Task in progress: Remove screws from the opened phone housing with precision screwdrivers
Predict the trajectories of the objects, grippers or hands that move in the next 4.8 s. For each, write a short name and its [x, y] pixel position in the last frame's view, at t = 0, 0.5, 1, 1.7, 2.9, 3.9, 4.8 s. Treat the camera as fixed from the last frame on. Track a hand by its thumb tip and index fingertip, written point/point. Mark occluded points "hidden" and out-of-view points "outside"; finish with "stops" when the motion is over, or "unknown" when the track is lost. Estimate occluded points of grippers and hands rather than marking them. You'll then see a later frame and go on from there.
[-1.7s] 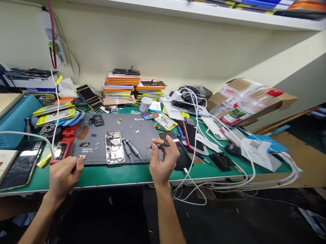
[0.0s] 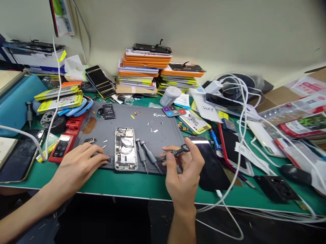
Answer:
small black vibration motor: [109, 160] [107, 158] [104, 159] [104, 159] [104, 160] hidden [118, 163]
left hand: [104, 159]/[106, 159] [99, 161]/[103, 160] [91, 156]/[101, 155] [94, 156]/[100, 153] [99, 162]/[102, 160] [106, 165]/[109, 164] [112, 170]/[124, 164]

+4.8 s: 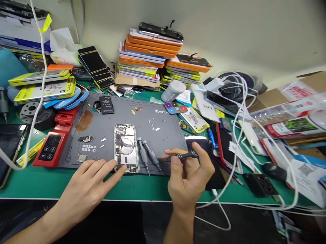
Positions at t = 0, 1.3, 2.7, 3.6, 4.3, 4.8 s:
slim gray precision screwdriver: [183, 156] [127, 178] [128, 181] [128, 179] [198, 160] [207, 193]
left hand: [111, 175]/[124, 167] [108, 179]/[118, 170] [110, 178]/[118, 170] [111, 178]/[117, 170] [111, 181]/[118, 172] [86, 162]/[89, 158]
right hand: [171, 158]/[191, 146] [132, 169]/[121, 163] [135, 171]/[121, 165] [134, 168]/[121, 164] [171, 154]/[207, 138] [179, 177]/[236, 174]

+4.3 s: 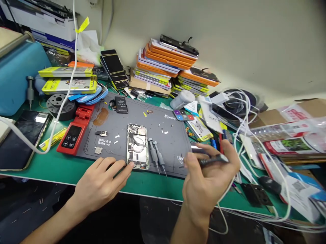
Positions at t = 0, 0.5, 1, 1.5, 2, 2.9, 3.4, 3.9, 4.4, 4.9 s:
slim gray precision screwdriver: [210, 161] [219, 189] [136, 152] [147, 161] [147, 163] [146, 163] [149, 163] [149, 165] [163, 166] [158, 157]
left hand: [125, 173]/[133, 165] [104, 153]/[107, 150] [101, 151]/[103, 148] [122, 170]/[130, 165] [120, 175]/[132, 167] [119, 178]/[134, 167] [122, 178]/[134, 171] [120, 176]/[130, 171] [125, 179]/[128, 163] [122, 171]/[134, 161]
right hand: [184, 154]/[221, 142] [193, 174]/[248, 174] [135, 154]/[146, 136] [150, 161]/[158, 145] [150, 162]/[155, 146] [148, 161]/[153, 146] [151, 163]/[156, 147] [149, 167]/[159, 151] [165, 168]/[186, 151] [148, 160]/[172, 149]

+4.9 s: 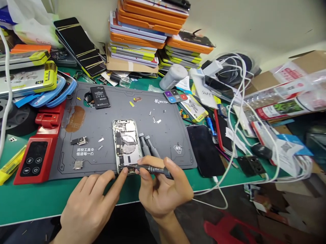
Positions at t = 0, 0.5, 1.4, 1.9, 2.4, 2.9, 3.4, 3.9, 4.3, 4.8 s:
slim gray precision screwdriver: [150, 169] [143, 169] [144, 174] [147, 179] [116, 170] [142, 167] [141, 169] [143, 180] [132, 167] [123, 175]
left hand: [112, 184]/[124, 171] [111, 185]/[124, 172] [111, 183]/[120, 171] [112, 184]/[120, 171] [110, 188]/[116, 182] [117, 183]/[118, 173] stops
right hand: [139, 169]/[166, 160] [142, 178]/[161, 167] [149, 174]/[153, 169] [134, 172]/[157, 175] [112, 170]/[120, 153] [146, 169]/[157, 148] [142, 170]/[154, 149] [136, 180]/[160, 179] [128, 169]/[140, 161] [133, 175]/[134, 170]

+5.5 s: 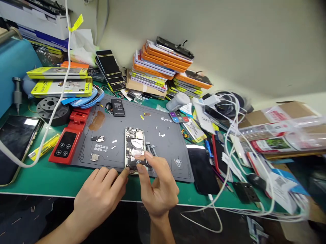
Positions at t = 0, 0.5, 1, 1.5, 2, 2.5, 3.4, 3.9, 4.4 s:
slim gray precision screwdriver: [141, 162] [167, 151] [162, 152] stops
thick gray precision screwdriver: [154, 150] [154, 150] [172, 163] [160, 167] [139, 159] [131, 157] [149, 164] stops
right hand: [141, 166]/[148, 156] [164, 150]/[159, 148] [162, 161]/[163, 156] [151, 167]/[164, 150] [139, 161]/[148, 143] [130, 162]/[133, 156] [153, 165]/[161, 149] [154, 165]/[162, 149] [155, 165]/[163, 149]

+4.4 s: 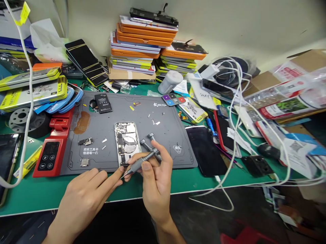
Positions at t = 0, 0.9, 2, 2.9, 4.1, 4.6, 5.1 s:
thick gray precision screwdriver: [140, 163] [160, 173] [141, 172] [141, 168] [143, 168] [139, 169] [183, 157]
black and silver speaker module: [86, 142] [86, 142] [86, 142] [87, 144] [87, 146] [92, 143] [135, 165]
left hand: [116, 182]/[123, 167] [109, 179]/[114, 163] [97, 186]/[103, 176] [86, 142]/[85, 146] [81, 135]/[81, 136] [95, 149]/[91, 140] [138, 167]/[135, 162]
right hand: [146, 162]/[151, 143] [152, 177]/[184, 171] [139, 173]/[147, 170] [140, 172]/[156, 161] [140, 171]/[157, 160] [138, 170]/[149, 161] [188, 160]/[211, 145]

